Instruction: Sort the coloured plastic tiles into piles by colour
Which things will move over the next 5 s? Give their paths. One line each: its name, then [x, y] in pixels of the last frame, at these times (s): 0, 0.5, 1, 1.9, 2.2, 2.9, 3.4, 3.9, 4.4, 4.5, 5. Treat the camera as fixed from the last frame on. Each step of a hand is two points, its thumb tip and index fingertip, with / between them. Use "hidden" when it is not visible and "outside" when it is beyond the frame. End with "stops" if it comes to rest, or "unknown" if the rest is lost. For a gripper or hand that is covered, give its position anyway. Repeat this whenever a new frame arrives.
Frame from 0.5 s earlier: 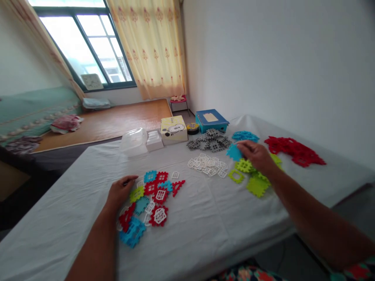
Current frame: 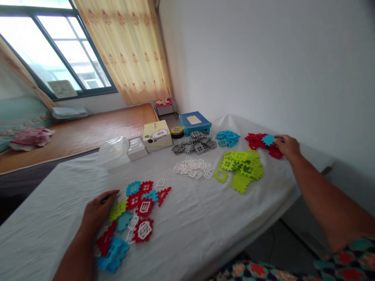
blue square tile: [151, 196] [151, 196] [151, 196] [189, 158] [228, 136] hidden hidden hidden hidden hidden hidden
blue square tile: [114, 253] [114, 253] [114, 253] [114, 253] [114, 253] [121, 236] [136, 219] [138, 235] [226, 135] [228, 135] hidden

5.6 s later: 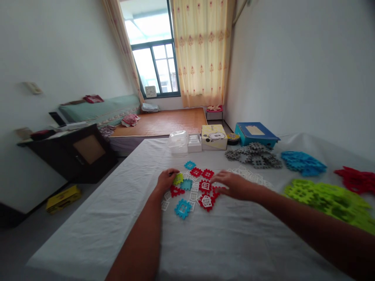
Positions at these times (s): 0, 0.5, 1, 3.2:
blue square frame tile: [183, 208] [191, 205] [195, 201] [195, 201]
right hand: [219, 190]/[212, 185] [194, 217]/[185, 209] [206, 176]/[200, 171] unknown

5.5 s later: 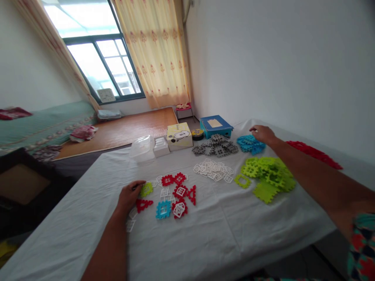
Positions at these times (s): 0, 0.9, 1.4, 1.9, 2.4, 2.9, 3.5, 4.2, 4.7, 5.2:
blue square frame tile: [164, 209] [166, 198] hidden hidden hidden hidden hidden hidden hidden hidden
red triangle tile: [192, 194] [192, 194] [192, 194] [192, 194] [218, 173] [245, 151] hidden hidden hidden hidden

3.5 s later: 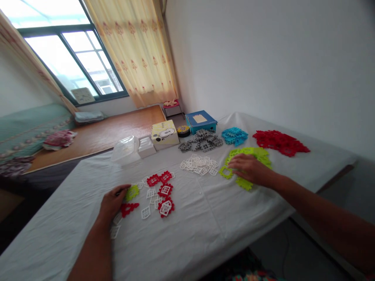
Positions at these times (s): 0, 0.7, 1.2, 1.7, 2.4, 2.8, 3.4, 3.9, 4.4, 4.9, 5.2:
red square tile: [165, 190] [165, 190] [165, 199] [166, 197] [170, 195] [177, 189] [284, 137] hidden hidden hidden hidden
red square tile: [165, 177] [165, 177] [165, 177] [165, 177] [165, 177] [165, 177] [165, 177] [165, 177] [162, 183] [223, 157] hidden
small white lattice tile: [165, 190] [165, 190] [167, 197] [168, 195] [173, 194] stops
right hand: [235, 171]/[229, 167] [186, 191]/[179, 190] [167, 204]/[162, 195] [172, 203]/[167, 201] [174, 204]/[169, 187] [182, 194]/[179, 186] [278, 136]/[286, 127] [200, 171]/[195, 166] [164, 186]/[164, 185] [226, 155]/[222, 153] unknown

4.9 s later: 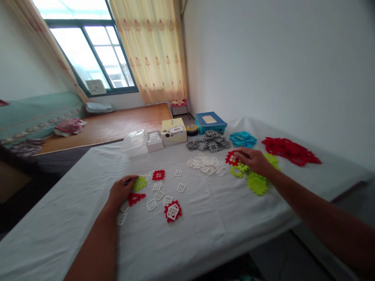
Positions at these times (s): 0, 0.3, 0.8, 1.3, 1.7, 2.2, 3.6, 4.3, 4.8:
red square tile: [159, 175] [159, 175] [159, 175] [158, 177] [165, 170] [252, 140] hidden hidden hidden
red square tile: [173, 212] [173, 212] [173, 212] [173, 212] [173, 212] [173, 212] [171, 199] [176, 184] [246, 131]
small white lattice tile: [173, 211] [173, 211] [173, 211] [173, 211] [173, 211] [173, 211] [167, 201] [178, 194] [178, 194]

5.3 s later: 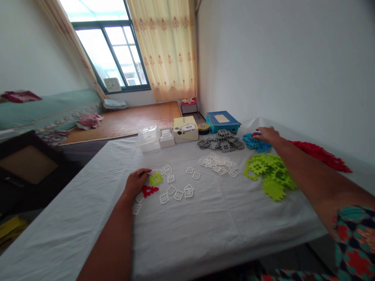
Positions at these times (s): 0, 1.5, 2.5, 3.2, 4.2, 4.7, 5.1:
red triangle tile: [149, 190] [158, 192] [320, 150] hidden hidden hidden hidden
lime green square tile: [156, 179] [156, 179] [156, 179] [156, 179] [236, 155] [254, 164] hidden
left hand: [148, 174]/[151, 172] [140, 165]/[146, 165] [146, 168]/[147, 167] [149, 169]/[152, 170] stops

